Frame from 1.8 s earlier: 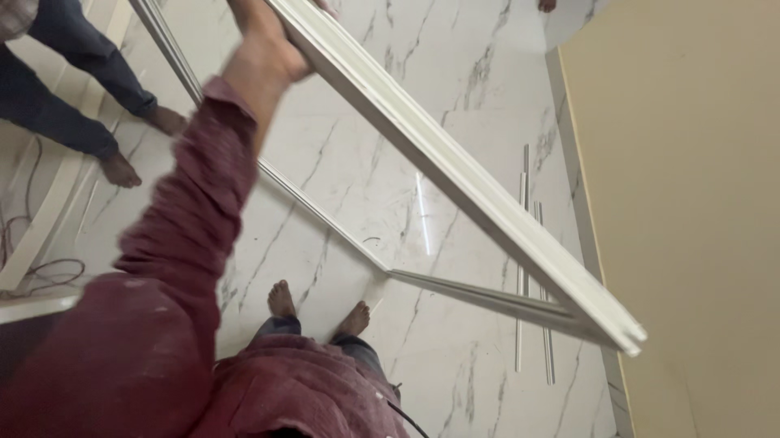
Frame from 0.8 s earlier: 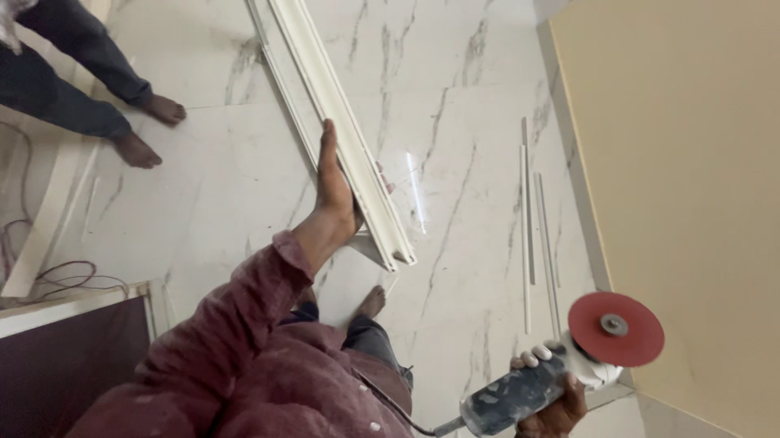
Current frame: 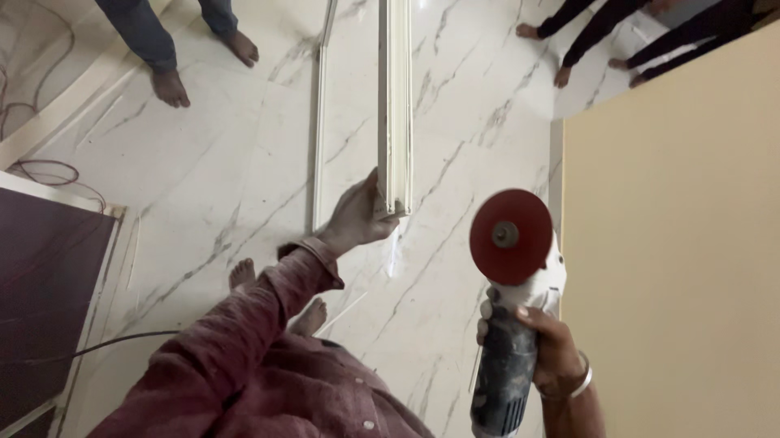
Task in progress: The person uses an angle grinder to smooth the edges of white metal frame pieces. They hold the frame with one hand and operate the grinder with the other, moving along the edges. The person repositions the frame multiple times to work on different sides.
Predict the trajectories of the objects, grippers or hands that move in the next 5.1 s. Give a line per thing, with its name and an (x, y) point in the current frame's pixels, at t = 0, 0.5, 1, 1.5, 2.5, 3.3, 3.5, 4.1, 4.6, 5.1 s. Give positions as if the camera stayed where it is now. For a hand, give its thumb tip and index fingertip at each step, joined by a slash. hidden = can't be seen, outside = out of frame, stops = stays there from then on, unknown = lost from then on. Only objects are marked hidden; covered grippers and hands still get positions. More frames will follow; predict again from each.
white rectangular metal frame: (394, 116) (412, 131) (425, 140) (433, 152) (437, 152) (435, 150) (437, 152) (439, 154) (459, 151) (460, 151)
angle grinder with red disc: (516, 307) (483, 287) (490, 297) (494, 318) (500, 328) (498, 319) (500, 313) (502, 314) (528, 307) (527, 298)
left hand: (399, 218)/(393, 175) (401, 243)/(395, 206) (411, 256)/(402, 211) (413, 268)/(406, 220) (418, 275)/(412, 235) (415, 276)/(409, 239) (416, 278)/(411, 242) (416, 282)/(412, 245) (435, 285)/(428, 247) (433, 290)/(428, 251)
right hand: (519, 308)/(491, 291) (475, 285)/(460, 270) (478, 295)/(470, 285) (482, 314)/(474, 301) (489, 321)/(481, 315) (488, 305)/(478, 299) (490, 299)/(480, 297) (494, 301)/(483, 305) (521, 302)/(509, 311) (521, 288)/(508, 296)

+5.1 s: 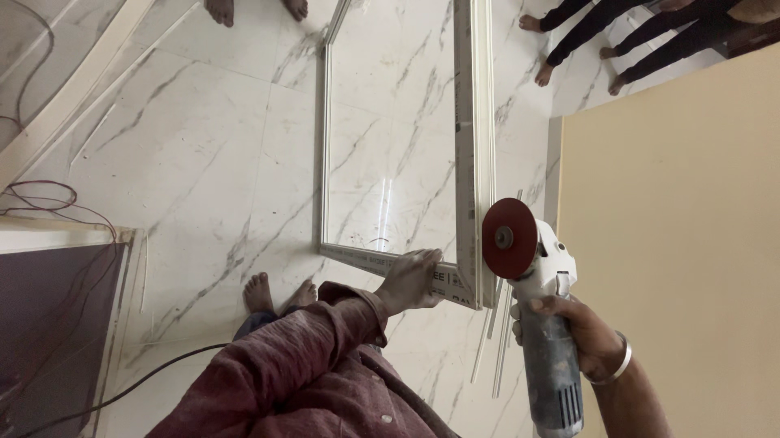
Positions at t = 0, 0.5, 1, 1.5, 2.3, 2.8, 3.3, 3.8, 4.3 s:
angle grinder with red disc: (540, 310) (534, 309) (534, 297) (538, 291) (540, 287) (541, 281) (542, 275) (545, 268) (547, 260)
left hand: (442, 294)/(437, 257) (438, 296)/(434, 259) (440, 295)/(435, 260) (443, 298)/(436, 268) (444, 308)/(439, 276) (444, 310)/(440, 278) (446, 316)/(444, 283) (445, 322)/(443, 291) (448, 330)/(446, 297)
right hand: (536, 303)/(520, 307) (526, 302)/(512, 302) (526, 289)/(514, 292) (529, 283)/(517, 288) (533, 280)/(517, 285) (533, 273)/(519, 276) (535, 267)/(521, 271) (538, 260)/(524, 265) (541, 251)/(527, 258)

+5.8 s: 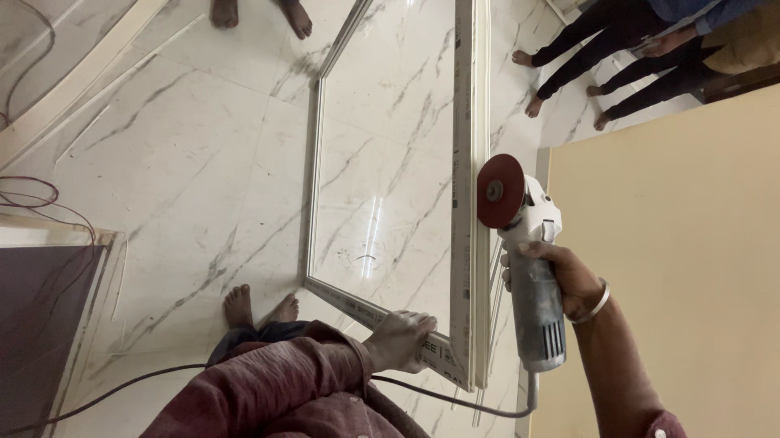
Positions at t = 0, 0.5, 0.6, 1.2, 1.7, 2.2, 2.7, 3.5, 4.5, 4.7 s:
white rectangular metal frame: (464, 195) (462, 198) (463, 199) (460, 199) (461, 197) (463, 199) (458, 217) (444, 235) (451, 203) (452, 216)
angle grinder with red disc: (529, 258) (526, 236) (527, 236) (523, 235) (523, 230) (524, 225) (520, 212) (547, 244) (576, 242) (568, 252)
left hand: (430, 362)/(433, 328) (426, 362)/(431, 330) (427, 363)/(432, 331) (428, 363)/(430, 334) (429, 361)/(431, 334) (433, 366)/(434, 339) (437, 358)/(435, 343) (406, 379)/(404, 335) (406, 363)/(437, 355) (413, 390)/(429, 386)
right hand: (522, 249)/(510, 253) (522, 228)/(506, 227) (521, 228)/(507, 227) (517, 226)/(503, 226) (516, 220)/(503, 220) (517, 217)/(507, 217) (521, 210)/(503, 210) (549, 246)/(521, 234) (585, 242)/(557, 222) (577, 253)/(549, 232)

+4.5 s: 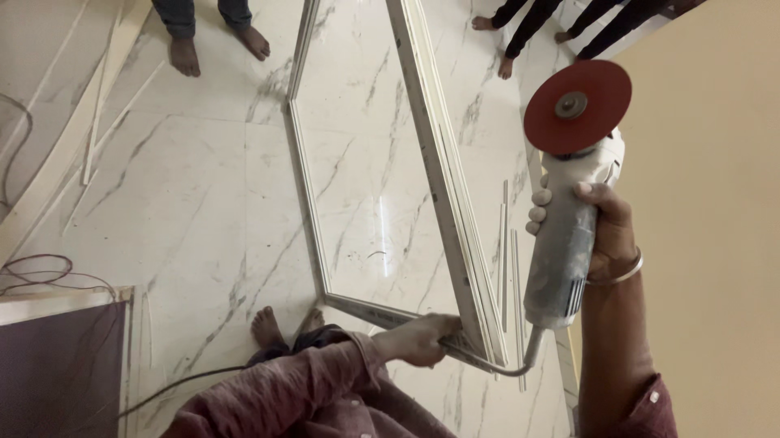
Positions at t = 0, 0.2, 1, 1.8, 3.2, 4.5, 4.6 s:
white rectangular metal frame: (445, 183) (450, 195) (450, 230) (447, 234) (448, 231) (451, 224) (451, 223)
angle grinder with red disc: (573, 189) (567, 200) (557, 306) (546, 324) (541, 319) (539, 298) (539, 297)
left hand: (439, 347)/(467, 332) (451, 370)/(467, 363) (484, 352)/(473, 330) (481, 355)/(470, 330) (489, 362)/(481, 346) (491, 367)/(486, 355) (495, 369)/(490, 360)
right hand: (581, 187)/(550, 174) (575, 199)/(544, 186) (555, 305)/(530, 298) (539, 318)/(524, 314) (530, 311)/(517, 306) (528, 290)/(516, 292) (528, 289)/(516, 289)

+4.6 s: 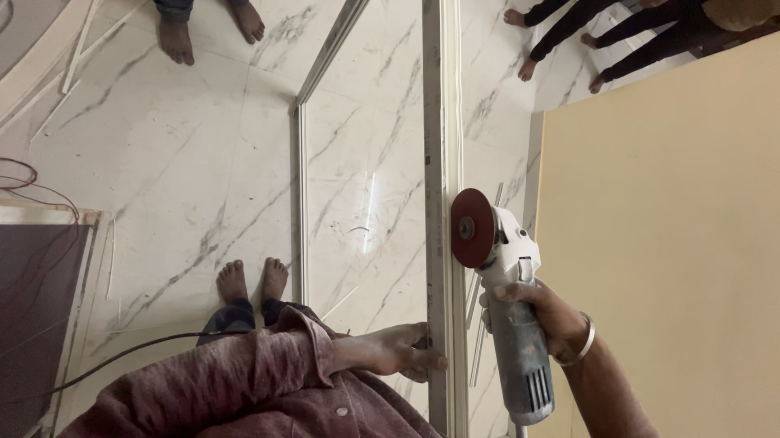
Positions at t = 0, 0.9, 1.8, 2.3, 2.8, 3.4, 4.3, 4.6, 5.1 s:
white rectangular metal frame: (439, 213) (435, 213) (434, 208) (436, 207) (436, 206) (437, 203) (440, 200) stops
angle grinder with red disc: (508, 301) (504, 291) (502, 276) (504, 264) (502, 254) (502, 244) (505, 231) (506, 229) (508, 224)
left hand: (451, 361)/(448, 352) (443, 366)/(439, 355) (444, 367)/(436, 362) (444, 369)/(440, 365) (443, 374)/(443, 362) (442, 379)/(442, 369) (445, 367)/(444, 363) (442, 364)/(441, 361) (441, 359)/(440, 361)
right hand: (500, 291)/(488, 289) (496, 284)/(484, 280) (495, 267)/(481, 272) (496, 255)/(482, 260) (495, 244)/(483, 247) (491, 232)/(481, 235) (495, 221)/(484, 223) (494, 219)/(484, 221) (496, 213)/(485, 214)

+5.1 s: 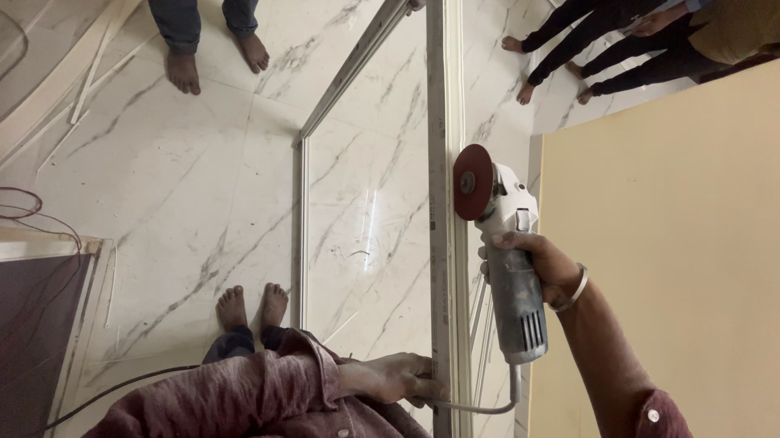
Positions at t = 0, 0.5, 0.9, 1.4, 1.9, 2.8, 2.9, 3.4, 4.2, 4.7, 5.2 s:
angle grinder with red disc: (509, 249) (511, 247) (510, 243) (510, 243) (506, 246) (506, 237) (506, 236) (506, 234) (506, 220) (505, 213) (502, 206)
left hand: (444, 388)/(443, 389) (448, 344)/(447, 335) (444, 351)/(447, 343) (442, 362)/(444, 355) (436, 372)/(437, 367) (435, 288)/(443, 290) (437, 290)/(445, 292) (435, 297)/(442, 301) (438, 299)/(444, 303) (438, 301)/(444, 306) (434, 304)/(441, 309)
right hand: (497, 240)/(486, 239) (498, 236)/(488, 236) (497, 235)/(487, 233) (497, 235)/(487, 234) (495, 237)/(485, 237) (495, 228)/(484, 230) (494, 227)/(484, 228) (495, 226)/(485, 227) (496, 211)/(485, 214) (495, 203)/(484, 208) (492, 196)/(482, 200)

